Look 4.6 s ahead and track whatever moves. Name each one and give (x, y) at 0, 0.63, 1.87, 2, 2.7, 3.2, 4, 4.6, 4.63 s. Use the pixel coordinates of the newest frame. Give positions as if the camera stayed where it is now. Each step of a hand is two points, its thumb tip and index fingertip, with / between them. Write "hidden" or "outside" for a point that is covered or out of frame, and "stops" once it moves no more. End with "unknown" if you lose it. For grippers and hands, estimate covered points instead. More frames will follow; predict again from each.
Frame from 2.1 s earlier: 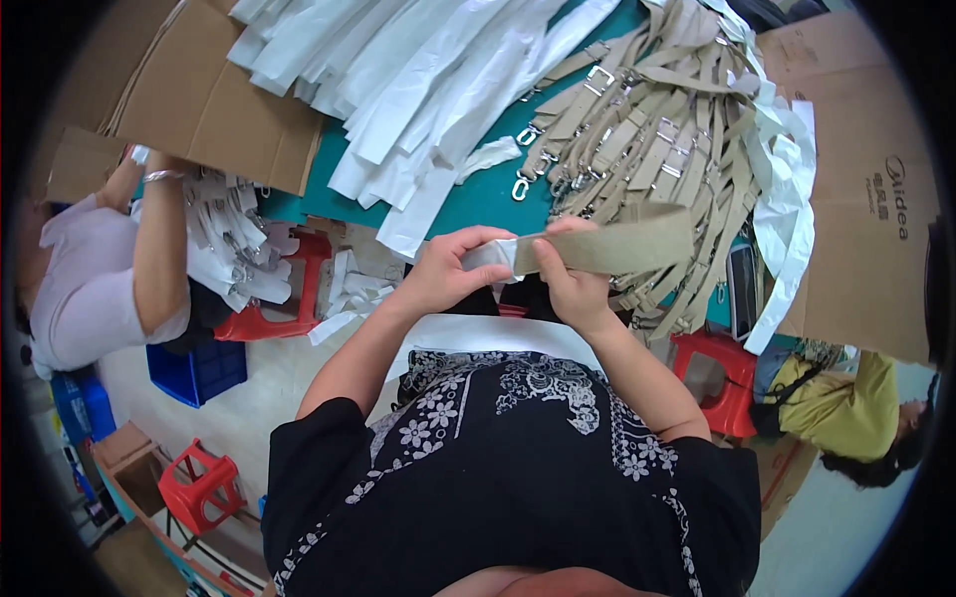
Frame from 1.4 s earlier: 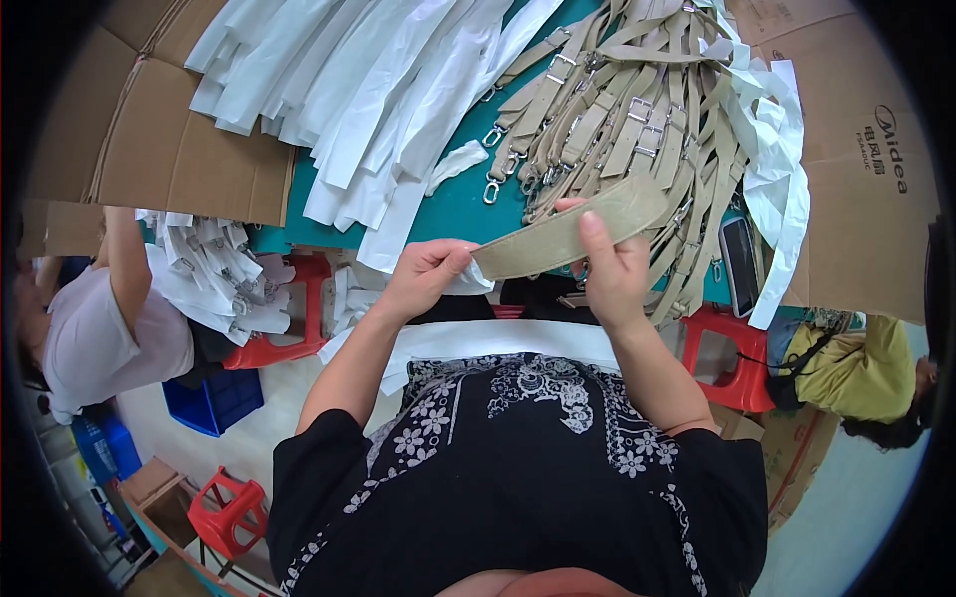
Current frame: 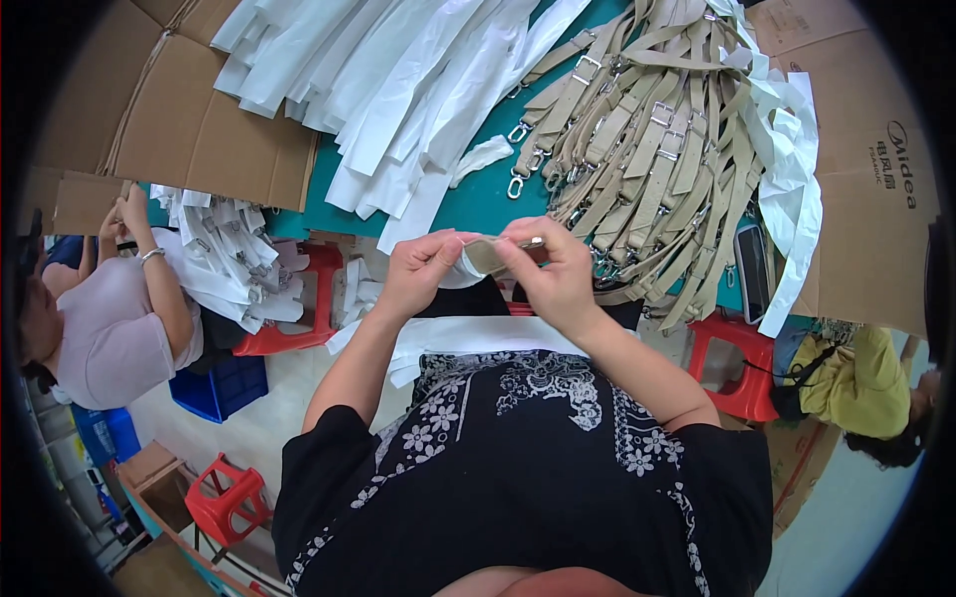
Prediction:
long white paper sleeve: (460, 269) (575, 326) (524, 331) stops
long white paper sleeve: hidden hidden hidden hidden (558, 32) (249, 334) (496, 239) (519, 257) (520, 256)
beige strap with metal clasps: hidden hidden hidden hidden hidden hidden (595, 64) (645, 128) (646, 128)
left hand: (460, 242)/(474, 241) (452, 327)/(428, 313) (494, 157)/(478, 159) (493, 163)/(477, 160) outside (82, 231)/(90, 212) (498, 225)/(504, 221) (523, 255)/(521, 246) (523, 256)/(520, 247)
right hand: (499, 249)/(506, 243) (737, 306)/(725, 302) (722, 178)/(719, 186) (734, 115)/(738, 118) (600, 103)/(599, 85) (599, 89)/(595, 99) (560, 98)/(582, 109) (639, 158)/(618, 144) (643, 160)/(621, 145)

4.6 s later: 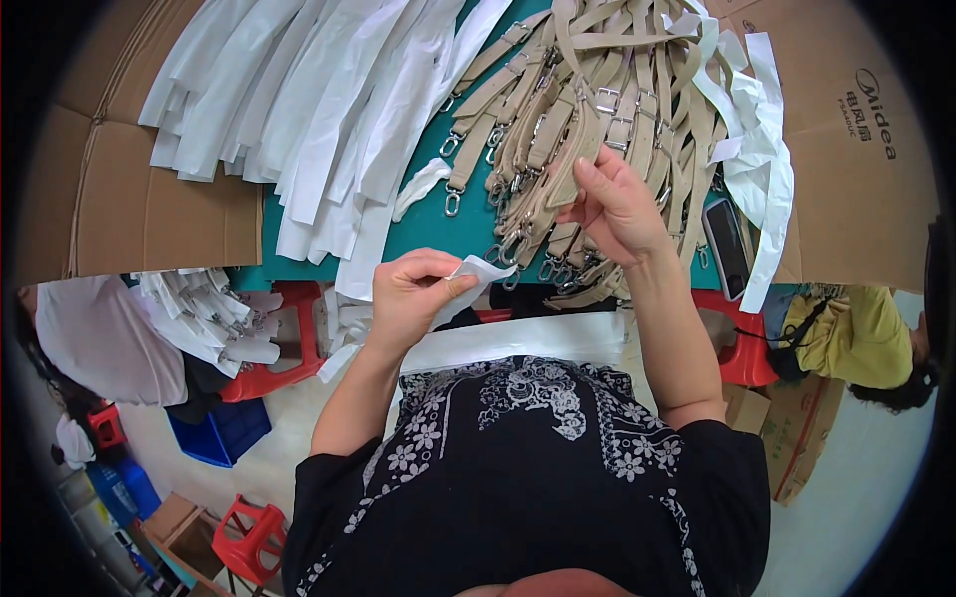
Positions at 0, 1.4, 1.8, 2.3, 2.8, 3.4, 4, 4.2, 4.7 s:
long white paper sleeve: (468, 284) (457, 277) (437, 277) (424, 271) (429, 271) (416, 269) (407, 287) (408, 279) (395, 298)
beige strap with metal clasps: (580, 127) (530, 96) (491, 100) (506, 112) (486, 130) (468, 158) (463, 183) (499, 177) (440, 234)
left hand: (471, 282)/(467, 274) (451, 259)/(456, 249) (425, 254)/(439, 256) (413, 259)/(423, 257) (414, 257)/(425, 255) (402, 262)/(414, 251) (388, 284)/(399, 277) (385, 284)/(397, 272) (381, 292)/(393, 280)
right hand: (579, 164)/(555, 150) (477, 246)/(468, 232) (467, 225)/(466, 226) (468, 179)/(462, 177) (464, 185)/(456, 183) (424, 269)/(423, 252) (460, 168)/(443, 156) (486, 165)/(479, 137) (403, 294)/(394, 273)

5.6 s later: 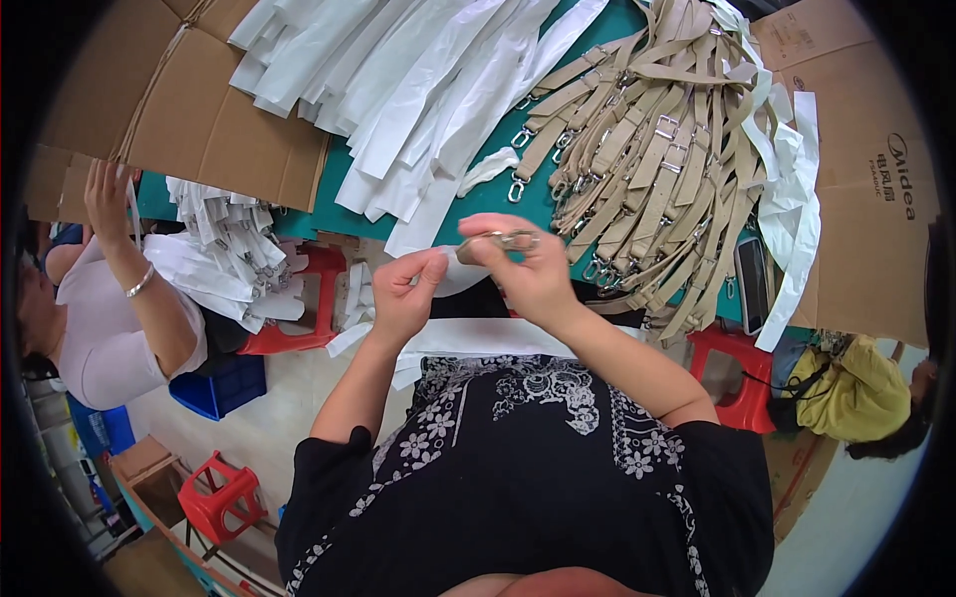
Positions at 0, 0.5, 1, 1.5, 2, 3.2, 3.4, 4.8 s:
long white paper sleeve: (459, 273) (490, 278) (553, 361) (554, 336) stops
beige strap with metal clasps: (500, 243) (583, 245) hidden hidden hidden hidden hidden hidden
bunch of crumpled white sleeves: (786, 187) (786, 187) (786, 187) (787, 191) (789, 156) (804, 143) (809, 138) (786, 123)
bunch of beige straps: (657, 172) (657, 172) (657, 172) (657, 172) (657, 172) (654, 173) (638, 164) (625, 175)
left hand: (439, 261)/(445, 253) (458, 315)/(452, 278) (443, 361)/(426, 353) (489, 319)/(486, 302) (503, 305)/(505, 282) (772, 194)/(768, 188) (742, 171)/(729, 148) (732, 160)/(746, 141)
right hand: (484, 240)/(477, 226) (563, 244)/(528, 246) (684, 390)/(680, 394) (756, 236)/(751, 217) (771, 186)/(779, 186) (778, 174)/(779, 160) (799, 196)/(792, 178) (776, 146)/(774, 114)

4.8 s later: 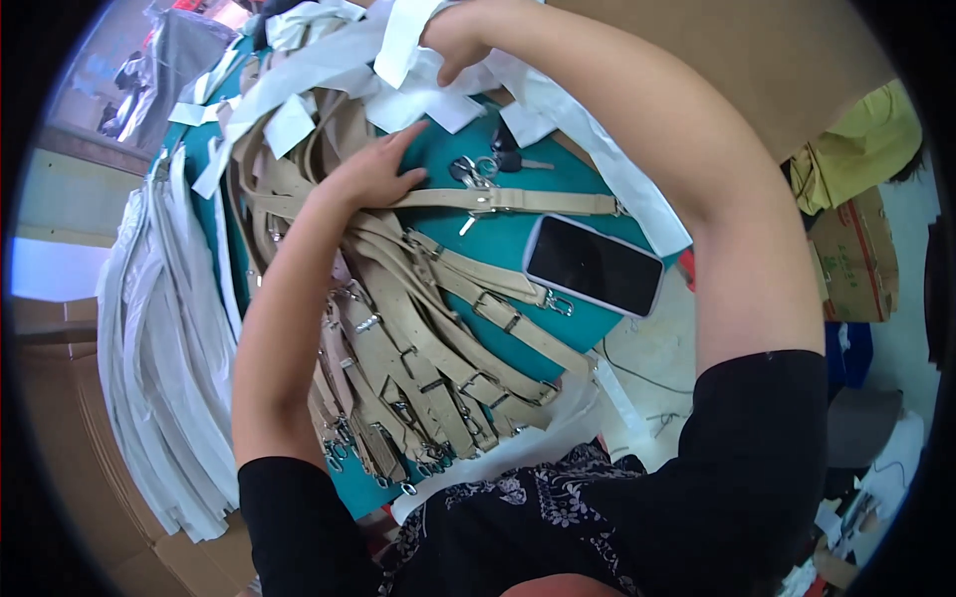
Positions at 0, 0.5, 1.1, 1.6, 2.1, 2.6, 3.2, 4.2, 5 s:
bunch of crumpled white sleeves: (411, 52) (455, 35) (411, 62) (436, 104) (436, 104) (494, 122) (520, 130) (431, 83) (350, 142)
bunch of beige straps: (388, 313) (371, 305) (359, 274) (359, 274) (391, 308) (386, 294) (349, 332) (348, 314) (345, 322)
black smartphone in pale case: (593, 267) (593, 267) (593, 267) (593, 267) (593, 267) (593, 267) (593, 267) (593, 267) (587, 216)
beige strap with metal clasps: (500, 200) (500, 200) (500, 200) (489, 223) (476, 251) (430, 254) (430, 254) (401, 103) (314, 173)
left hand: (427, 177)/(422, 126) (300, 194)/(274, 147) (427, 272)/(406, 227) (396, 461)/(382, 449) (500, 419)/(499, 406) (526, 344)/(494, 283) (388, 397)/(378, 376) (412, 387)/(404, 374) (476, 334)/(465, 309)
right hand: (452, 75)/(411, 49) outside (445, 137)/(428, 100) (504, 211)/(485, 176) (399, 232)/(425, 212) (555, 244)/(567, 188) (602, 160)/(572, 124) (506, 77)/(482, 47) (593, 236)/(583, 199)

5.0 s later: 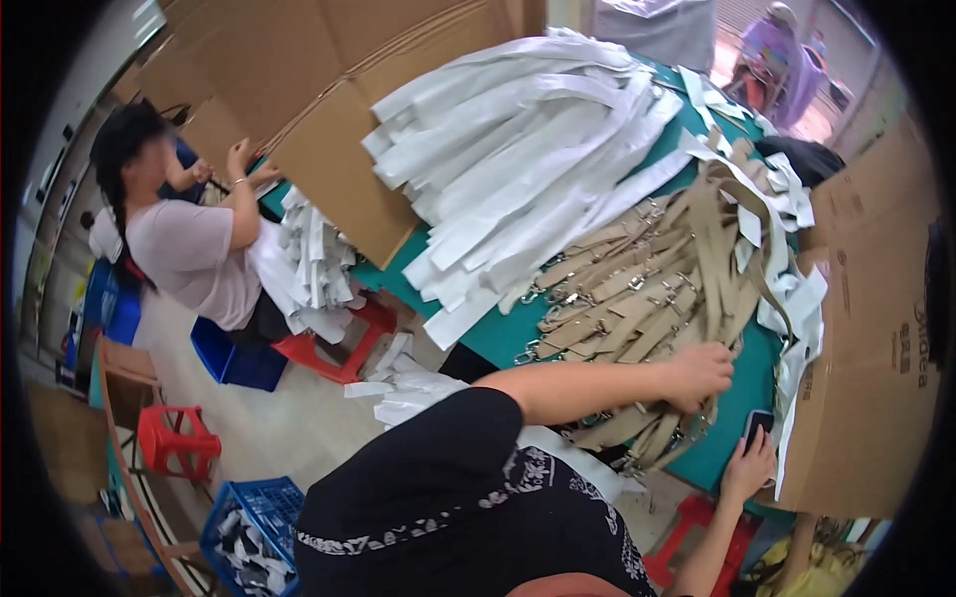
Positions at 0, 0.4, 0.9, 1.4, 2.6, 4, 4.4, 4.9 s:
long white paper sleeve: hidden hidden hidden (771, 257) (522, 367) (258, 307) (535, 380) (549, 411)
left hand: (697, 402)/(714, 389) (635, 460)/(650, 450) (549, 339)/(552, 329) (580, 327)/(583, 316) (451, 395)/(494, 415) (198, 173)/(207, 152) (560, 353)/(565, 346) (527, 334)/(522, 326)
right hand: (744, 443)/(763, 426) (757, 427)/(772, 415) (695, 383)/(712, 372) (774, 251)/(783, 253) (538, 385)/(549, 379) (454, 435)/(447, 418) (619, 385)/(628, 364) (604, 407)/(600, 399)

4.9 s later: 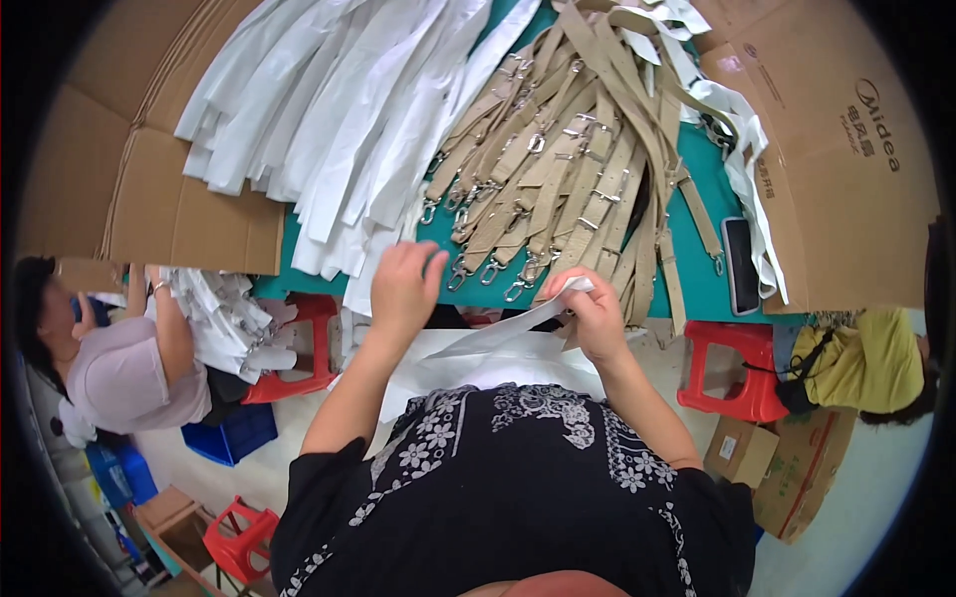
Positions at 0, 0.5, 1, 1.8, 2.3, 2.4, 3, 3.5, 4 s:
long white paper sleeve: (508, 328) (491, 317) (494, 307) (474, 314) (466, 314) (469, 313) (482, 311) (477, 311) (470, 301)
beige strap with metal clasps: (627, 104) (627, 104) (627, 104) (650, 139) (566, 171) (574, 164) (590, 158) (609, 145) (610, 140)
left hand: (443, 258)/(434, 253) (441, 256)/(416, 239) (495, 278)/(502, 272) (487, 290)/(490, 289) (475, 284)/(484, 290) (482, 283)/(487, 282) (496, 296)/(496, 287) (493, 297)/(493, 286) (479, 289)/(477, 280)
right hand: (564, 297)/(555, 290) (538, 284)/(529, 280) (524, 294)/(523, 279) (667, 212)/(684, 222) (579, 190)/(556, 184) (582, 181)/(558, 169) (602, 152)/(580, 152) (610, 147)/(592, 150) (606, 145)/(589, 147)

